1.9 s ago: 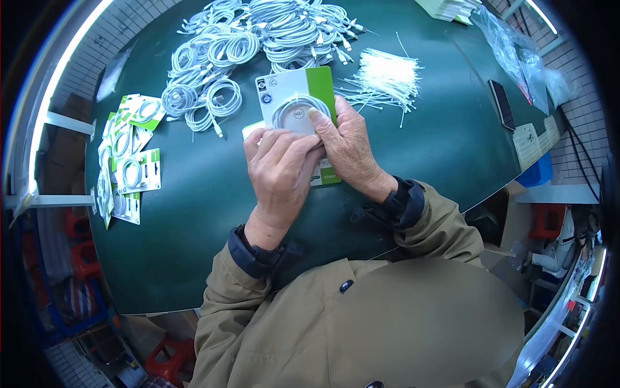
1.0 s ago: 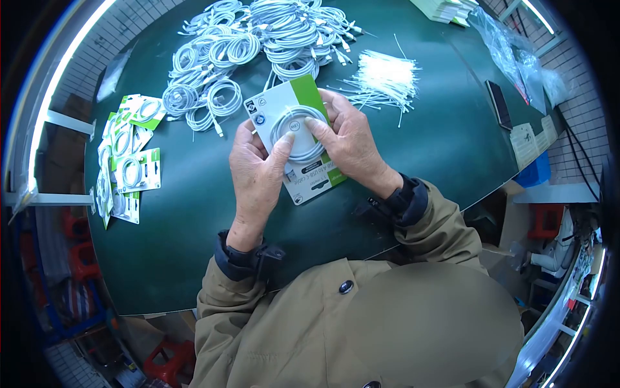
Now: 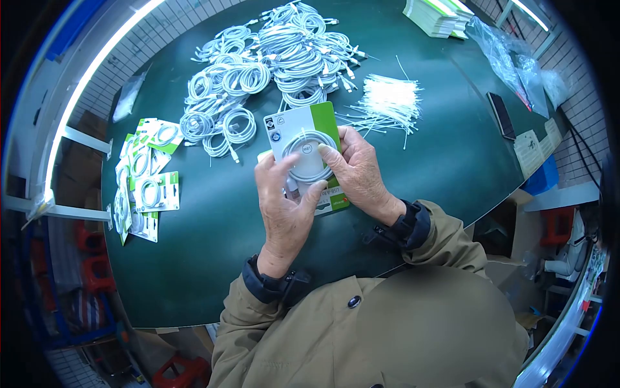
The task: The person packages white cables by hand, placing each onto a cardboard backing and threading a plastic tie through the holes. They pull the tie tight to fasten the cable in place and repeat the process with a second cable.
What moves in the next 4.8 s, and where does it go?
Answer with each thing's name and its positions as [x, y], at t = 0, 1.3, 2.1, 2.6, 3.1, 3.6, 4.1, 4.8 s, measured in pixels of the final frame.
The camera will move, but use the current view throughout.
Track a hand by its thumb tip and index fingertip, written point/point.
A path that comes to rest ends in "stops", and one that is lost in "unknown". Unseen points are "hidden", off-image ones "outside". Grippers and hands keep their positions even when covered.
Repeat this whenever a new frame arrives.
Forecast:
green-white card with fastened cable: [306, 157] [137, 162] stops
coiled white cable: [238, 126] [238, 126] [222, 106] [290, 144] [307, 162] [294, 179] [294, 197] [296, 207]
left hand: [315, 179]/[296, 156] [206, 167]/[204, 150] [211, 113]/[219, 106] [268, 158]/[283, 144] [274, 161]/[300, 153] [255, 160]/[280, 150] [279, 173]/[289, 166] [294, 198]/[290, 184]
right hand: [322, 146]/[321, 139] [307, 174]/[303, 172] [304, 179]/[300, 178] [315, 157]/[301, 164] [326, 149]/[311, 158] [313, 154]/[309, 176] [303, 185]/[309, 206] [305, 215]/[309, 220]

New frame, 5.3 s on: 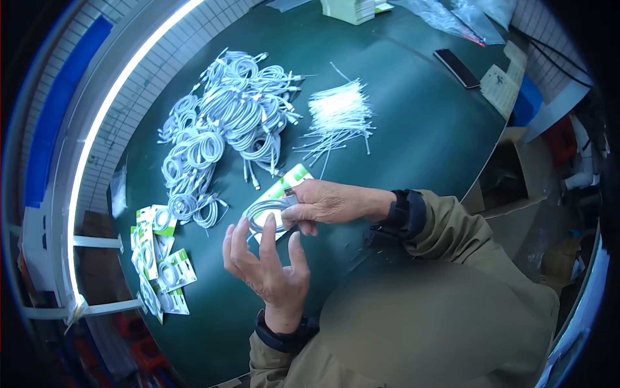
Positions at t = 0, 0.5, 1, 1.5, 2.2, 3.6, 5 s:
coiled white cable: [268, 215] [274, 205] [268, 216] [260, 223] [287, 223] [280, 160] [266, 212]
green-white cardboard backing card: [279, 202] [279, 202] [279, 202] [279, 202] [279, 202] [279, 202] [274, 215]
left hand: [287, 238]/[261, 220] [316, 219]/[277, 188] [290, 231]/[283, 223] [280, 233]/[275, 231] [287, 238]/[294, 232] [298, 228]/[271, 190] [288, 239]/[287, 237]
right hand: [282, 213]/[290, 228] [280, 203]/[282, 216] [280, 207]/[267, 192] [291, 232]/[257, 217] [303, 241]/[283, 223] [296, 180]/[294, 173] [289, 226]/[283, 223]

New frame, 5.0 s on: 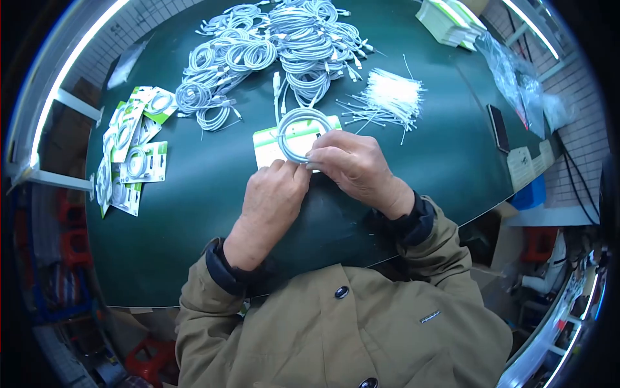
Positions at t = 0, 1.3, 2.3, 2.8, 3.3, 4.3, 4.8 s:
coiled white cable: [304, 136] [297, 158] [297, 145] [294, 152] [298, 152] [282, 145] [272, 141]
green-white cardboard backing card: [297, 146] [282, 194] [288, 153] [296, 163] [294, 162] [287, 154] [280, 153]
left hand: [301, 177]/[301, 174] [284, 205]/[290, 187] [295, 147]/[293, 141] [287, 149]/[290, 145] [291, 150]/[290, 146] [278, 148]/[270, 137] [269, 145]/[259, 132]
right hand: [318, 162]/[317, 155] [317, 185]/[314, 179] [306, 180]/[304, 168] [306, 178]/[301, 169] [308, 180]/[305, 172] [362, 125]/[361, 113] [370, 128]/[373, 122]

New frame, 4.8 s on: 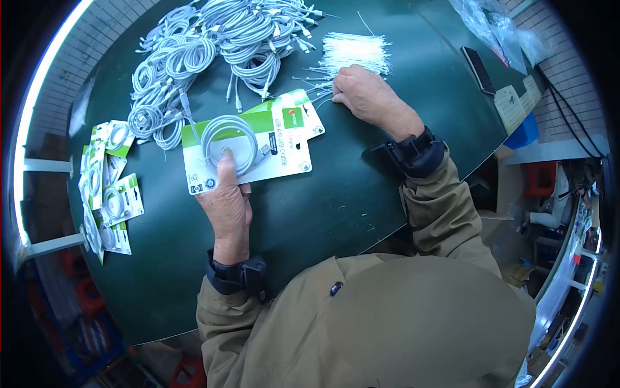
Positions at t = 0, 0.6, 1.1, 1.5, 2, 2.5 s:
coiled white cable: [230, 145] [239, 149] [281, 171] [294, 179] [315, 189] [324, 198]
green-white cardboard backing card: [248, 149] [251, 154] [276, 167] [289, 173] [306, 182] [309, 193]
white plastic zip tie: [328, 94] [341, 82] [329, 86] [330, 94] [322, 88] [316, 96]
left hand: [226, 151]/[213, 139] [236, 153]/[220, 141] [265, 174]/[251, 161] [286, 189]/[271, 170] [305, 195]/[300, 168] [310, 201]/[308, 174]
right hand: [336, 98]/[339, 91] [340, 76]/[334, 70] [329, 88]/[323, 77] [326, 93]/[322, 88] [324, 91]/[322, 95] [321, 96]/[316, 100]

